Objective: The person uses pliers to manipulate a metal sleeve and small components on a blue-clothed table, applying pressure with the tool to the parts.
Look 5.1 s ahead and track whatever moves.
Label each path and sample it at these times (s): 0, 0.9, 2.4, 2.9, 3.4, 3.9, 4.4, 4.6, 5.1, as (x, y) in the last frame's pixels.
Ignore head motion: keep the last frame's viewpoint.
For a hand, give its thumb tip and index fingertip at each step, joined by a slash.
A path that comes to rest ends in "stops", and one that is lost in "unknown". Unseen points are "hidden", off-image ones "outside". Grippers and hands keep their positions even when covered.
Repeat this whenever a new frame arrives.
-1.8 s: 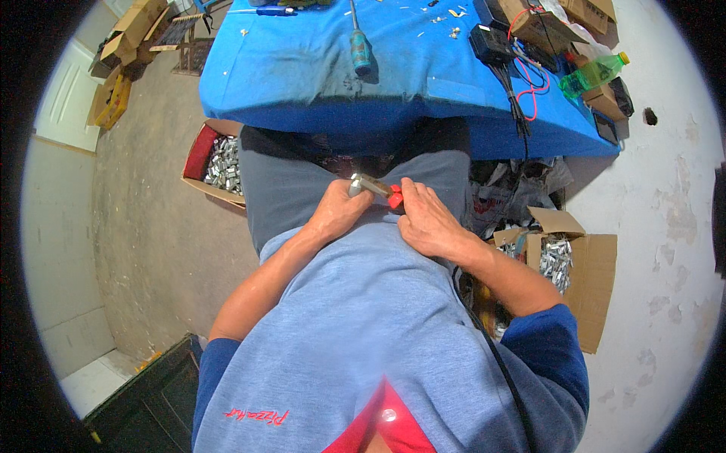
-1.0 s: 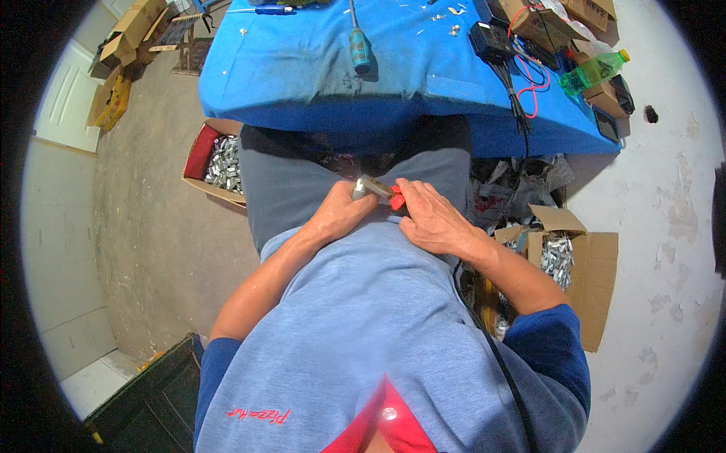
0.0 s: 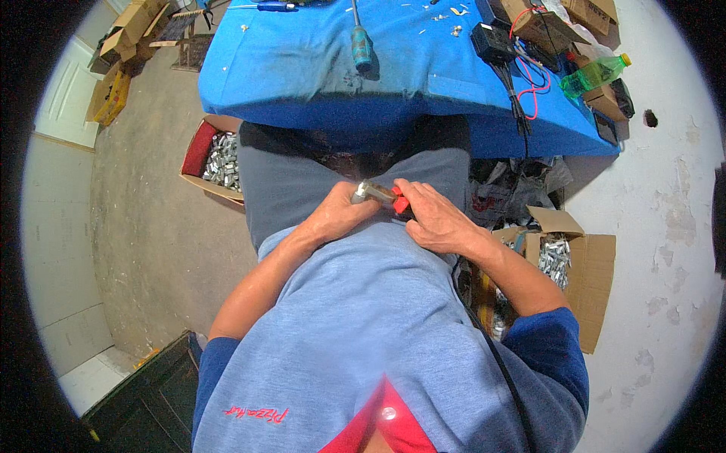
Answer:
left hand: (380, 202)/(380, 211) (381, 202)/(382, 208) (376, 198)/(377, 207) (374, 195)/(372, 205) (372, 196)/(370, 205) (366, 199)/(365, 206) stops
right hand: (415, 220)/(401, 183) (413, 216)/(399, 182) (412, 217)/(403, 186) (412, 216)/(404, 187) (413, 217)/(405, 189) (403, 218)/(402, 200) (413, 219)/(408, 191) (412, 219)/(407, 187) (409, 218)/(402, 189)

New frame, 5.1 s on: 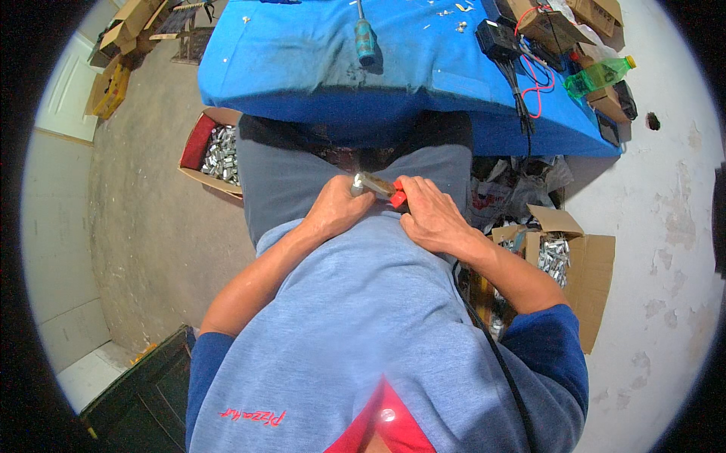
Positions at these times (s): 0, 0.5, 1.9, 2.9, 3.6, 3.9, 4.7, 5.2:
red and black handled pliers: (397, 195) (401, 198) (401, 198) (402, 197) (404, 171) (387, 177) (381, 172) (392, 177)
left hand: (370, 192)/(364, 202) (371, 198)/(362, 207) (373, 202)/(367, 207) (372, 204)/(365, 207) (386, 202)/(373, 211) (386, 207)/(374, 209) (387, 202)/(371, 206) (379, 189)/(363, 206)
right hand: (410, 214)/(404, 184) (414, 213)/(405, 186) (413, 210)/(404, 185) (416, 209)/(407, 183) (392, 189)/(391, 178) (374, 195)/(377, 183) (376, 187)/(381, 180) (395, 210)/(391, 191)

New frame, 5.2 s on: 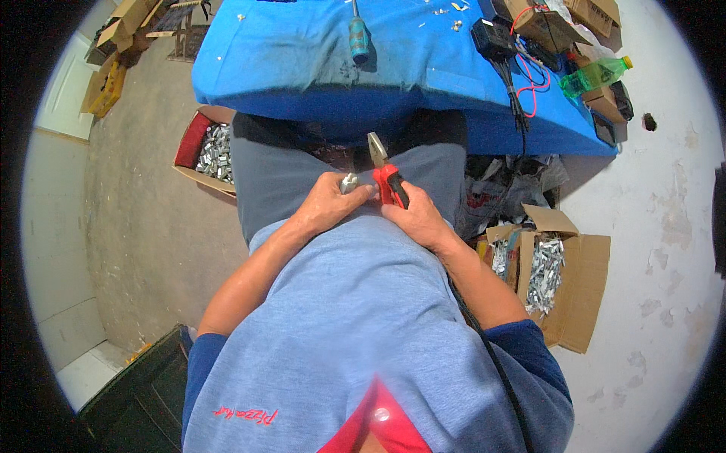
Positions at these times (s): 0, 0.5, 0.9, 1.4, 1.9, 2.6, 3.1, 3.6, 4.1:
red and black handled pliers: (386, 177) (390, 185) (382, 183) (379, 186) (384, 190) (383, 191) (384, 192) (393, 190) (388, 194)
silver metal sleeve: (348, 183) (334, 174) (338, 174) stops
left hand: (372, 188)/(356, 205) (351, 172)/(340, 188) (350, 175)/(342, 179) (350, 176)/(346, 179) (354, 177)/(347, 181) (355, 176)/(350, 181) (354, 180)/(351, 183) (354, 180)/(346, 189) (351, 177)/(342, 184)
right hand: (389, 209)/(384, 191) (414, 216)/(405, 174) (407, 217)/(400, 171) (406, 214)/(398, 174) (402, 213)/(396, 186) (396, 215)/(382, 183) (399, 216)/(385, 181) (406, 214)/(398, 185) (406, 217)/(394, 195)

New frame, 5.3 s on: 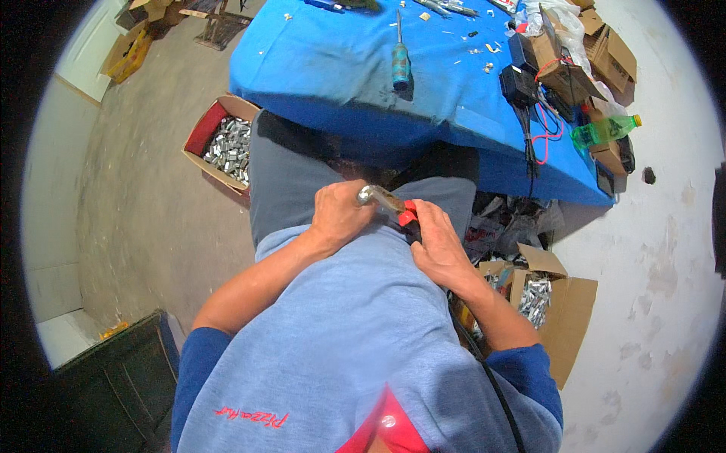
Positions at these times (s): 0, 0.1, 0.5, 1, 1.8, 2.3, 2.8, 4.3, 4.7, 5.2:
red and black handled pliers: (407, 212) (405, 212) (401, 213) (397, 211) (397, 219) (395, 210) (397, 215) (394, 213) stops
silver metal sleeve: (364, 196) (363, 195) (362, 194) (361, 194) (364, 199) (371, 212) (356, 197) stops
left hand: (371, 196)/(360, 200) (369, 197)/(361, 199) (366, 198)/(363, 197) (367, 201)/(365, 198) (372, 205)/(363, 205) (373, 218)/(363, 216) (366, 199)/(358, 205) stops
right hand: (422, 240)/(419, 201) (420, 241)/(416, 201) (415, 240)/(412, 203) (415, 235)/(413, 206) (406, 240)/(408, 221) (403, 231)/(405, 210) (412, 236)/(409, 217) (407, 234)/(407, 210) (403, 237)/(400, 209) (400, 234)/(396, 211)

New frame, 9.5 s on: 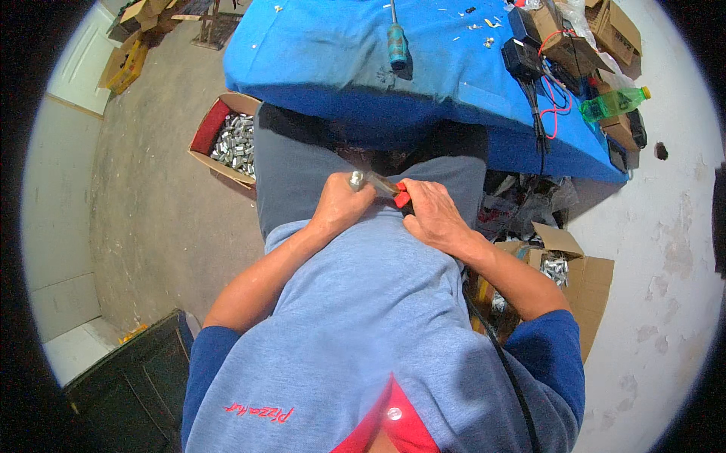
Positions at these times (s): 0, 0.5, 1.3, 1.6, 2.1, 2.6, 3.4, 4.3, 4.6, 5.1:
right hand: (411, 216)/(403, 183) (409, 212)/(405, 191) (403, 214)/(401, 196) (404, 213)/(402, 190) (408, 211)/(401, 186) (408, 209)/(404, 191) (402, 211)/(404, 199) (409, 213)/(411, 200) (407, 208)/(409, 193) (402, 205)/(405, 192)

